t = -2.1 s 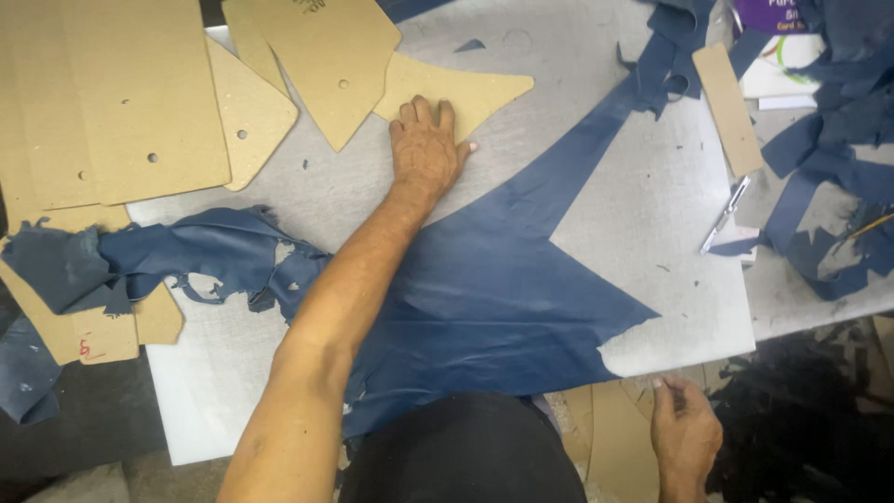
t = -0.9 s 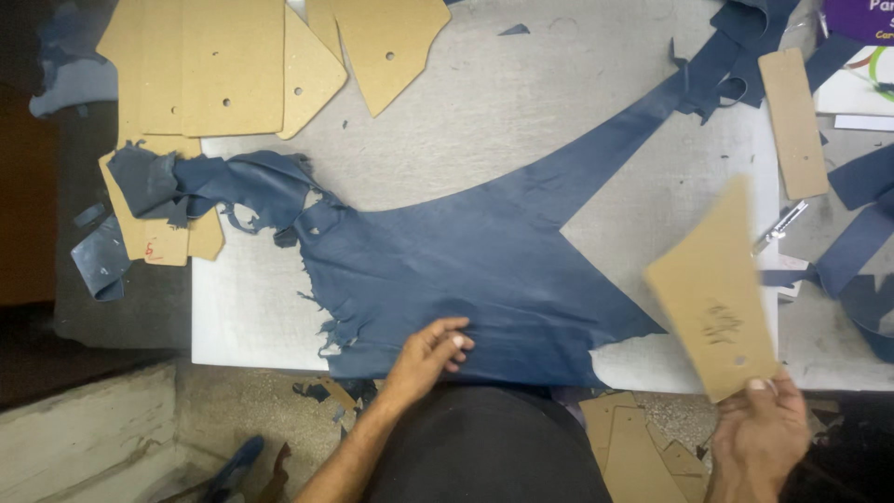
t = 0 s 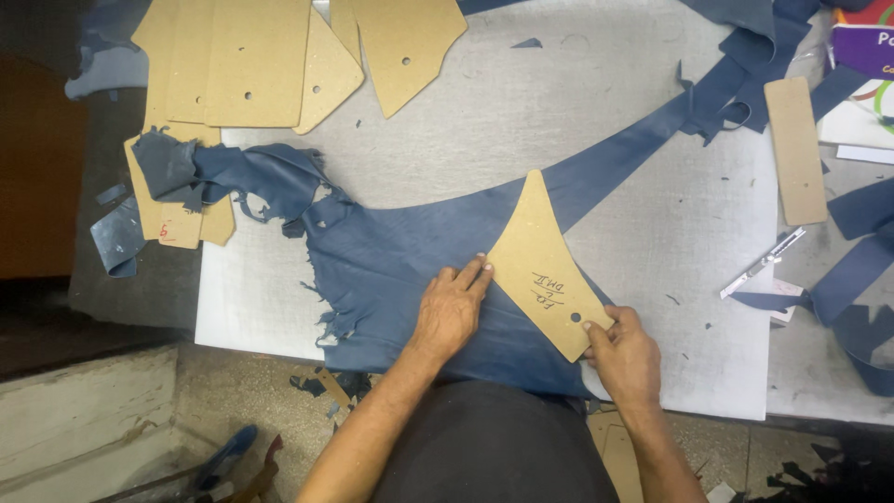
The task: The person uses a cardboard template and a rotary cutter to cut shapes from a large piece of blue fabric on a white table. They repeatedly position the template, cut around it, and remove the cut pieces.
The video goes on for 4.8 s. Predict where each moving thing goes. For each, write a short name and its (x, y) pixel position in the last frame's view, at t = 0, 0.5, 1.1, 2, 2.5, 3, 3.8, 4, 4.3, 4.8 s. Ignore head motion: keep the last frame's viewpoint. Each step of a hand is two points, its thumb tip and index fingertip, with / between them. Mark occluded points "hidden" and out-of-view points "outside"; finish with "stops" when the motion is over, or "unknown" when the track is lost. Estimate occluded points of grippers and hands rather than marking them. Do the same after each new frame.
curved cardboard template: (543, 271) (546, 270) (551, 265) (407, 212) (633, 284) (689, 288) (719, 248) (743, 227) (668, 172) (537, 181)
left hand: (479, 292)/(488, 266) (487, 297)/(490, 267) (478, 282)/(493, 261) (361, 251)/(367, 237) (525, 376)/(538, 330) (497, 267)/(484, 192) (615, 343)/(626, 279) (531, 304)/(513, 246) (427, 277)/(392, 240) (417, 286)/(389, 260)
right hand: (589, 324)/(606, 311) (580, 344)/(600, 321) (586, 344)/(609, 312) (640, 361)/(637, 341) (683, 364)/(688, 341) (739, 379)/(747, 359) (755, 346)/(769, 325) (785, 333)/(801, 309) (761, 252)/(772, 232) (630, 147)/(625, 139)

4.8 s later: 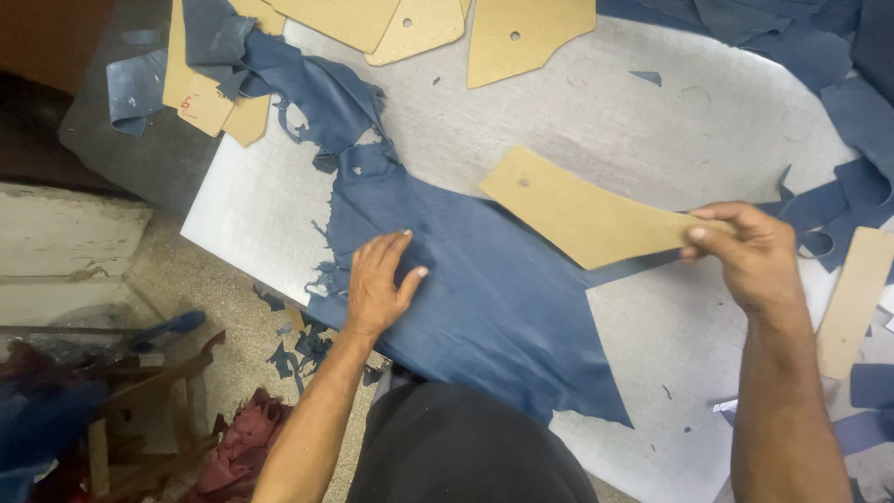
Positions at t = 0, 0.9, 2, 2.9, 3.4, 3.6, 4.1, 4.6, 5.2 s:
curved cardboard template: (587, 217) (545, 267) (503, 340) (542, 261) stops
large blue fabric sheet: (468, 286) (468, 286) (468, 286) (468, 286) (468, 286) (468, 286) (443, 258) (428, 190) (443, 192)
left hand: (426, 269)/(408, 232) (488, 328)/(463, 274) (440, 342)/(438, 335) (479, 329)/(484, 299) (390, 269)/(390, 244) (333, 213)/(306, 192) (374, 167)/(357, 170) (415, 38)/(388, 17) (328, 205)/(311, 193)
right hand: (695, 228)/(695, 217) (627, 265)/(613, 258) (591, 346)/(590, 314) (613, 281)/(613, 260) (628, 279)/(636, 254) (632, 269)/(642, 246) (690, 228)/(706, 229) (691, 228)/(709, 217) (516, 381)/(533, 397)

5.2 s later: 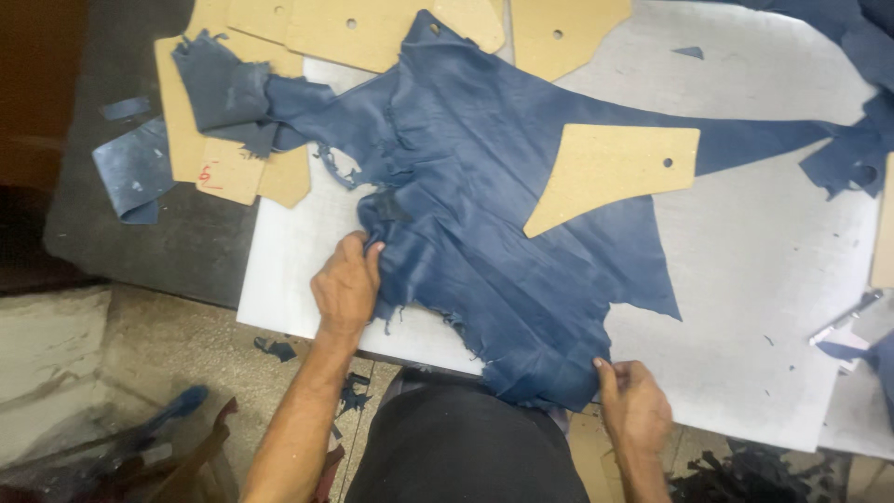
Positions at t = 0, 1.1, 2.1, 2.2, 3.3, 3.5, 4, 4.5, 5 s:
curved cardboard template: (612, 168) (645, 157) (779, 225) (782, 221) (551, 280) stops
left hand: (378, 243)/(358, 236) (502, 263)/(460, 216) (470, 323)/(422, 266) (473, 335)/(423, 272) (494, 349)/(493, 312) (493, 344)/(492, 310) (479, 328)/(485, 293) (485, 335)/(499, 294) (489, 333)/(504, 284)
right hand: (602, 365)/(618, 374) (677, 200)/(721, 171) (814, 300)/(828, 276) (813, 294)/(828, 267) (610, 319)/(617, 295) (606, 317)/(614, 291) (625, 316)/(633, 292) (613, 316)/(618, 290) (613, 316)/(622, 289)

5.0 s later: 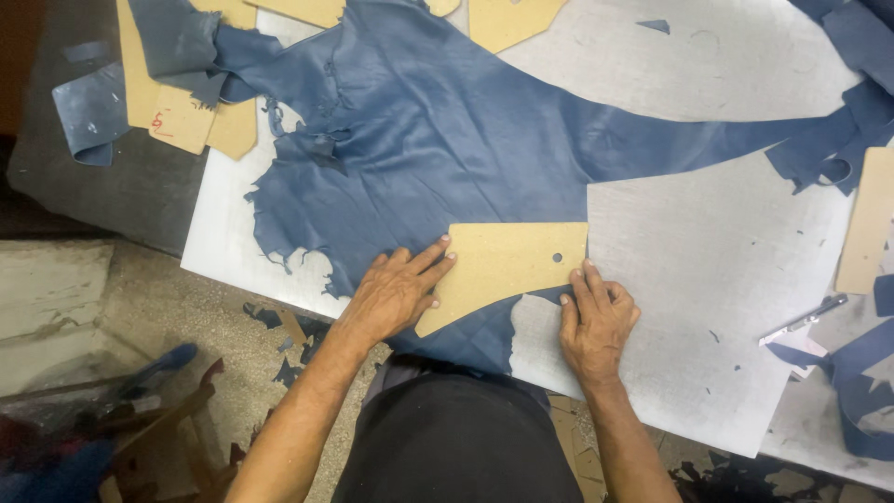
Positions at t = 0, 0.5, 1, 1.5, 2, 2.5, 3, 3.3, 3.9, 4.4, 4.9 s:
curved cardboard template: (503, 263) (492, 264) (496, 261) (486, 266) (480, 268) (495, 269) (495, 262) (529, 256) (525, 255) (532, 257) (524, 262)
silver cutter: (802, 321) (802, 321) (800, 325) (520, 224) (465, 225) (617, 254) (584, 345) (616, 327) (431, 344) (446, 353) (442, 337)
left hand: (434, 306)/(453, 257) (430, 306)/(445, 259) (526, 336)/(521, 286) (549, 322)/(540, 266) (548, 323)/(534, 281) (517, 286)/(547, 246) (510, 277)/(570, 235) (521, 274)/(529, 259) (470, 291)/(483, 284) (460, 309)/(498, 279) (456, 314)/(493, 276)
right hand: (565, 301)/(576, 273) (556, 300)/(565, 271) (794, 338)/(782, 324) (553, 238)/(535, 220) (501, 250)/(473, 220) (618, 273)/(620, 251) (584, 364)/(588, 339) (654, 369)/(644, 358) (442, 364)/(441, 340) (474, 373)/(461, 348) (473, 352)/(448, 332)

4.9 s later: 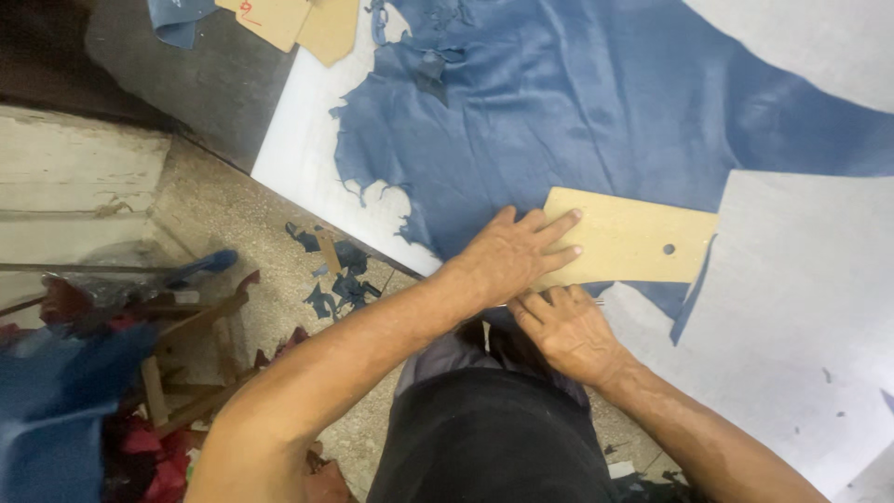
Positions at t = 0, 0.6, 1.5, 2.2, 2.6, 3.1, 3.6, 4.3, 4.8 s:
curved cardboard template: (615, 240) (597, 240) (630, 262) (615, 272) (568, 212) (411, 80) (411, 80) outside outside
large blue fabric sheet: (538, 119) (538, 119) (538, 119) (538, 119) (538, 119) (538, 119) (538, 119) (538, 119) (544, 94)
silver cutter: (511, 305) (726, 295) (547, 254) (476, 341) (663, 308) (706, 289) (663, 93) (556, 232) (706, 333)
small curved blue fabric panel: hidden hidden hidden hidden (587, 262) (610, 261) (517, 158) outside outside
left hand: (526, 282)/(578, 249) (529, 263)/(569, 251) (625, 226)/(635, 235) (591, 232)/(635, 229) (561, 200)/(600, 156) (499, 209)/(511, 169) (454, 170)/(453, 168) outside (596, 147)/(581, 142)
right hand: (538, 326)/(514, 299) (769, 313)/(743, 292) (540, 249)/(548, 236) (464, 355)/(478, 339) (647, 311)/(672, 310) (681, 297)/(688, 314) (620, 111)/(606, 101) (577, 243)/(582, 238) (715, 355)/(707, 340)

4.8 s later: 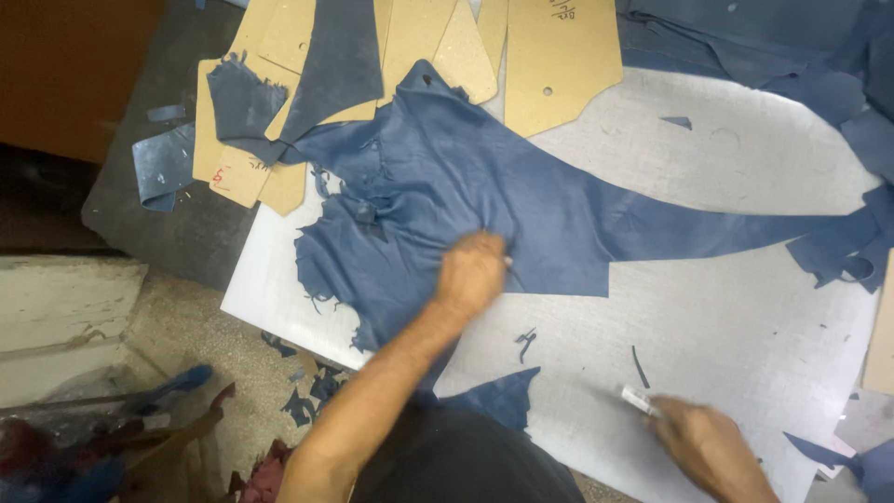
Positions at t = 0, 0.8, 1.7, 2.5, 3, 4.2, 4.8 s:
curved cardboard template: (342, 109) (342, 109) (342, 109) (342, 109) (342, 109) (320, 61) (247, 117)
large blue fabric sheet: (461, 224) (460, 227) (447, 276) stops
silver cutter: (641, 402) (621, 268) (726, 264) (768, 349) (621, 386) (598, 411) (596, 411)
small curved blue fabric panel: (339, 63) (339, 63) (339, 63) (339, 63) (339, 63) (363, 41) (364, 73)
left hand: (512, 257)/(499, 253) (344, 261)/(326, 255) (465, 298)/(444, 245) (651, 396)/(679, 344) (341, 147)/(336, 116) (346, 105)/(344, 93) (180, 104)/(196, 82)
right hand: (651, 423)/(645, 409) (605, 276)/(619, 294) (701, 268)/(724, 286) (738, 342)/(745, 345) (600, 362)/(603, 361) (579, 383)/(585, 389) (578, 401)/(577, 400)

